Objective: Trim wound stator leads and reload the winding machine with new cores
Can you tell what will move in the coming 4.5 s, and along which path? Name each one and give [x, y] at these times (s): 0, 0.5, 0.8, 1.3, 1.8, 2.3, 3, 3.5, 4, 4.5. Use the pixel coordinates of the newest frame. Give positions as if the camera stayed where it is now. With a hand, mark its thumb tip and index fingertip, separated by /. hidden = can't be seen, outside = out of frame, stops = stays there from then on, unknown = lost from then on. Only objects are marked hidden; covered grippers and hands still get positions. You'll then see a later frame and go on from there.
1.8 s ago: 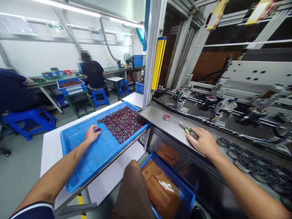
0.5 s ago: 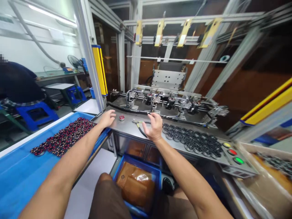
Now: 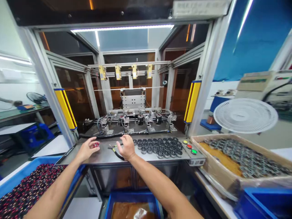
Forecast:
red-wound stator with wire leads: [95, 145] [96, 216] [113, 217] outside [116, 217] outside outside outside outside outside
left hand: [103, 148]/[98, 139] outside/[79, 200] outside/[98, 201] outside/[102, 193] outside/[105, 189] outside/[114, 192] outside/[109, 207] outside/[121, 205] outside/[118, 212] outside/[119, 212]
right hand: [116, 142]/[119, 139] [111, 209]/[112, 210] [116, 218]/outside outside outside [126, 217]/outside outside outside outside [134, 209]/[134, 217]

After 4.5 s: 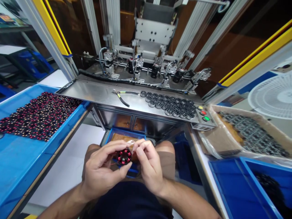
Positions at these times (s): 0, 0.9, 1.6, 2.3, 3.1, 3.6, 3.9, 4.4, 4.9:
red-wound stator with wire leads: [124, 156] [121, 154] [120, 163] [122, 164] [130, 163] [130, 159] [130, 159] [134, 154] [134, 155]
left hand: [127, 162]/[125, 147] [126, 160]/[123, 145] [122, 168]/[127, 153] [126, 169]/[129, 152] [136, 176]/[133, 153] [137, 171]/[128, 145] [129, 168]/[134, 155] [120, 168]/[123, 157] [133, 165]/[134, 153]
right hand: [141, 149]/[140, 154] [135, 156]/[135, 161] [137, 164]/[134, 160] [139, 176]/[137, 171] [143, 174]/[139, 170] [143, 161]/[137, 163] [143, 160]/[139, 163] [145, 152]/[143, 157] [146, 158]/[142, 162]

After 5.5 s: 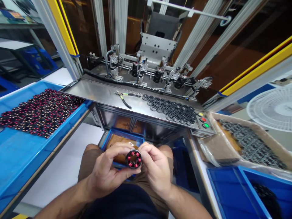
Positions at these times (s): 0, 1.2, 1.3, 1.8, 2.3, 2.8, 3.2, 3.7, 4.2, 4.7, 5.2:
red-wound stator with wire leads: [134, 159] [136, 159] [135, 160] [134, 160] [134, 172] [127, 171] [129, 158] [135, 163] [135, 159] [130, 147] [130, 152]
left hand: [134, 169]/[129, 152] [136, 165]/[136, 156] [135, 167]/[136, 157] [135, 168]/[134, 156] [124, 156]/[140, 170] [114, 156]/[130, 155] [126, 170]/[128, 148] [131, 161]/[142, 161] [134, 172]/[134, 148] [128, 158]/[128, 147] [127, 163]/[128, 153]
right hand: [141, 150]/[141, 160] [145, 172]/[152, 159] [144, 177]/[158, 147] [144, 164]/[142, 162] [147, 164]/[139, 169] [144, 158]/[137, 164] [145, 152]/[141, 161] [146, 158]/[144, 163] [148, 155]/[145, 160] [138, 157]/[139, 168] [150, 156]/[128, 161]

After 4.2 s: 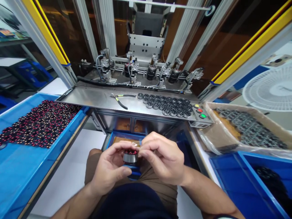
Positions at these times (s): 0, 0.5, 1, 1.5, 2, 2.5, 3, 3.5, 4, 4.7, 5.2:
red-wound stator with wire leads: [130, 156] [126, 146] [126, 150] [132, 157] [131, 155] [131, 159] [125, 170] [104, 166] [85, 146] [99, 147] [113, 149]
green and black wire cutters: [118, 97] [118, 97] [118, 97] [118, 97] [118, 97] [118, 97] [118, 97] [118, 97] [119, 98] [135, 158] [132, 168]
left hand: [131, 169]/[130, 146] [125, 156]/[124, 145] [124, 161]/[124, 151] [133, 169]/[132, 146] [131, 165]/[132, 146] [126, 164]/[137, 152] [120, 177]/[130, 163] [103, 173]/[107, 157] [90, 152]/[82, 139] [102, 153]/[97, 139] [115, 155]/[112, 141]
right hand: [142, 150]/[140, 156] [134, 154]/[136, 165] [144, 152]/[125, 159] [135, 162]/[134, 149] [139, 160]/[139, 164] [138, 165]/[141, 163] [147, 170]/[141, 164] [129, 162]/[126, 163] [118, 105]/[120, 96] [132, 172]/[130, 152] [132, 181]/[123, 155]

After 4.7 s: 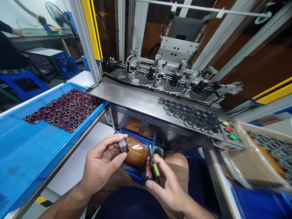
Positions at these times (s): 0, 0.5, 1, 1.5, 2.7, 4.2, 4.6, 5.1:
red-wound stator with wire leads: [123, 146] [136, 151] [135, 151] [135, 155] [137, 158] stops
green and black wire cutters: [154, 165] [151, 176] [151, 171] [149, 176] [149, 173] [155, 182] stops
left hand: [125, 152]/[124, 137] [136, 158]/[137, 143] [135, 158]/[136, 144] [132, 157]/[136, 151] [132, 165]/[137, 158] [128, 163]/[138, 153] stops
right hand: [150, 180]/[149, 158] [148, 190]/[144, 160] [151, 183]/[145, 159] [151, 189]/[145, 158] [151, 185]/[144, 158] [167, 218]/[158, 172] [164, 214]/[156, 171] [163, 215]/[145, 174]

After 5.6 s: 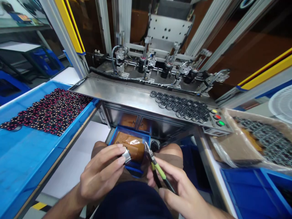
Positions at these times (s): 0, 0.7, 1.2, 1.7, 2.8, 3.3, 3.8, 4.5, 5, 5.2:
red-wound stator with wire leads: [125, 157] [110, 157] [109, 152] [18, 143] hidden hidden hidden hidden hidden hidden
green and black wire cutters: [155, 164] [159, 163] [160, 164] hidden [110, 88] hidden hidden hidden hidden hidden
left hand: [120, 160]/[127, 156] [103, 162]/[109, 133] [101, 158]/[109, 133] [30, 142]/[18, 134] unknown
right hand: [158, 188]/[150, 156] [163, 187]/[152, 157] [164, 184]/[152, 159] unknown

